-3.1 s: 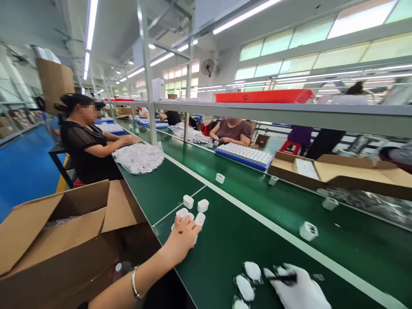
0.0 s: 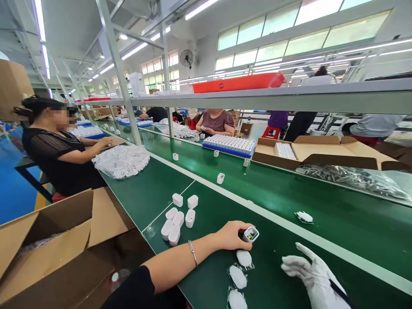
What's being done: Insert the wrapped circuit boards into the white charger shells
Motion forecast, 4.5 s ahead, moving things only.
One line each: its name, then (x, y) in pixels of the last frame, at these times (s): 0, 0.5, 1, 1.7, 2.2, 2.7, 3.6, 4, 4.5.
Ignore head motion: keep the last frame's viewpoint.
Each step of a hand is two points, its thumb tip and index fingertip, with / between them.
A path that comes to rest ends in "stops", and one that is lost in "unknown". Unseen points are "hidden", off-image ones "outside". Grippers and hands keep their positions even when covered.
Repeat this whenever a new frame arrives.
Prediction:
black tweezers: (339, 292) (314, 264) (311, 263) (304, 260) (298, 261) (302, 259) (304, 261) (303, 267) (278, 261)
white charger shell: (250, 234) (262, 245) (269, 248) (272, 250) (272, 250) (273, 250) (274, 253) (272, 252) (281, 252)
wrapped circuit board: (250, 234) (259, 245) (259, 247) stops
left hand: (253, 249)/(259, 234) (263, 260)/(264, 242) (260, 258)/(267, 246) (262, 260)/(268, 247) (261, 260)/(269, 247) (261, 260)/(268, 247) (261, 260)/(269, 249) (261, 260)/(265, 243) (223, 179)/(216, 169)
right hand: (311, 249)/(292, 243) (288, 246)/(294, 250) (286, 246)/(291, 251) (277, 243)/(281, 247) (272, 242)/(277, 246) (275, 242)/(279, 247) (278, 244)/(281, 248) (287, 251)/(283, 244) (260, 258)/(266, 247)

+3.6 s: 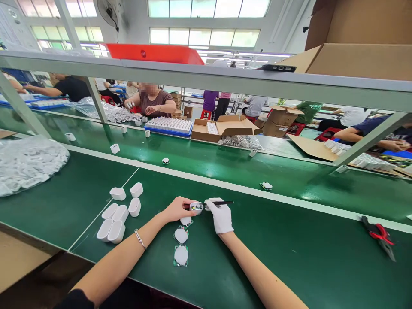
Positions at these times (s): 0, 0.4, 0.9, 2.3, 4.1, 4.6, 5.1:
black tweezers: (220, 203) (219, 206) (206, 210) (219, 213) hidden hidden (216, 219)
white charger shell: (196, 207) (195, 207) (198, 204) (217, 199) (159, 157) stops
white charger shell: (136, 190) (136, 190) (136, 190) (136, 190) (136, 190) (145, 188) (153, 187)
wrapped circuit board: (196, 207) (197, 206) (195, 207) (206, 203) hidden hidden hidden
wrapped circuit board: (266, 185) (266, 185) (266, 185) (266, 185) hidden hidden (208, 222)
left hand: (197, 214)/(202, 204) (197, 214)/(200, 201) (166, 160)/(159, 152) (209, 166)/(207, 162) unknown
right hand: (205, 198)/(208, 200) (210, 200)/(209, 197) (195, 214)/(199, 204) (206, 208)/(215, 203) unknown

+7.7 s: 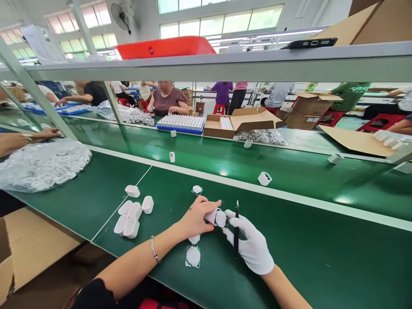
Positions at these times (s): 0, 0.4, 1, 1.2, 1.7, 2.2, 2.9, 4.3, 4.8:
black tweezers: (236, 232) (236, 233) (242, 231) (263, 227) (258, 226) (257, 227) (253, 228) hidden (202, 198)
white charger shell: (212, 215) (214, 218) (223, 228) (222, 224) (220, 225) (220, 226) (222, 230) hidden (204, 173)
wrapped circuit board: (221, 218) (219, 219) (220, 227) (219, 223) (217, 223) (216, 224) (217, 227) hidden hidden
left hand: (210, 224)/(222, 202) (211, 225)/(224, 207) (217, 234)/(230, 220) (215, 232)/(230, 215) (216, 233)/(228, 223) stops
right hand: (226, 228)/(226, 221) (222, 227)/(227, 217) (224, 221)/(229, 217) (248, 212)/(244, 209) (242, 215)/(232, 216) (239, 215)/(231, 219) (236, 217)/(228, 222) unknown

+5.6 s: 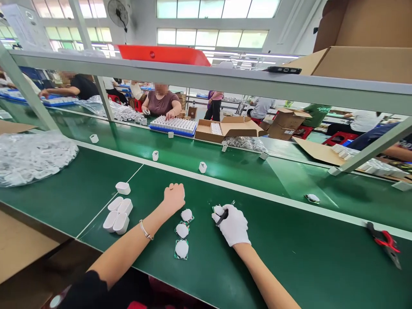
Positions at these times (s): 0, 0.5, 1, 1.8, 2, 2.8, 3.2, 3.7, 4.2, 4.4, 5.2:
black tweezers: (223, 216) (234, 220) (228, 226) (230, 224) (251, 224) (239, 216) stops
white charger shell: (164, 201) (199, 200) (204, 208) (213, 217) (209, 210) (205, 209) (206, 210) (206, 210) (206, 211) (205, 208) (208, 212)
wrapped circuit board: (218, 210) (218, 210) (212, 212) (211, 217) (208, 210) (204, 209) (204, 210) (204, 210) (205, 211) (203, 209) (205, 212)
left hand: (180, 201)/(182, 192) (195, 206)/(202, 194) (199, 212)/(212, 201) (209, 222)/(217, 209) (205, 217)/(215, 205) (200, 216)/(213, 207) stops
right hand: (216, 214)/(223, 211) (221, 214)/(232, 209) (216, 219)/(222, 218) (217, 213)/(222, 210) (237, 206)/(229, 202) (227, 212)/(227, 209) (228, 207)/(226, 207) (227, 208)/(225, 208) (225, 208)/(223, 207) (229, 208)/(226, 207) (226, 208)/(222, 209)

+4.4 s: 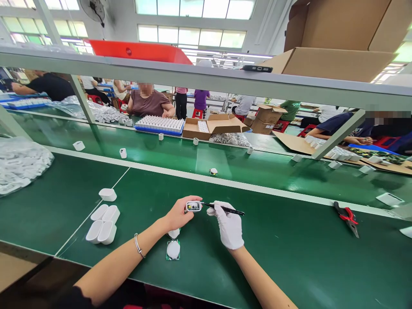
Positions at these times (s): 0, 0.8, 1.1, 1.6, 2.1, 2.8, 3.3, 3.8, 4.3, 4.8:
black tweezers: (226, 209) (223, 210) (226, 210) (220, 208) (221, 209) (227, 218) (216, 171) (149, 154) (180, 183) (221, 206)
white charger shell: (193, 206) (196, 210) (198, 211) (198, 212) (197, 210) (194, 206) (206, 166) (186, 161) stops
white charger shell: (107, 194) (107, 194) (107, 194) (107, 194) (107, 194) (107, 194) (107, 194) (107, 194) (107, 194) (130, 193)
wrapped circuit board: (213, 171) (213, 171) (213, 171) (213, 171) (213, 171) (213, 171) (213, 171) hidden hidden (216, 209)
left hand: (189, 213)/(202, 201) (190, 215)/(204, 203) (191, 216)/(204, 202) (191, 215)/(205, 200) (190, 215)/(204, 198) (189, 213)/(198, 187) (169, 190)/(169, 179) (168, 191)/(167, 181) (149, 192)/(146, 182) (131, 190)/(133, 186)
right hand: (216, 202)/(213, 202) (213, 203)/(210, 205) (214, 202)/(213, 205) (210, 201)/(211, 204) (211, 203)/(210, 204) (217, 209)/(219, 207) (210, 168)/(215, 169) (145, 162)/(147, 156) (175, 184)/(177, 183) (212, 214)/(217, 202)

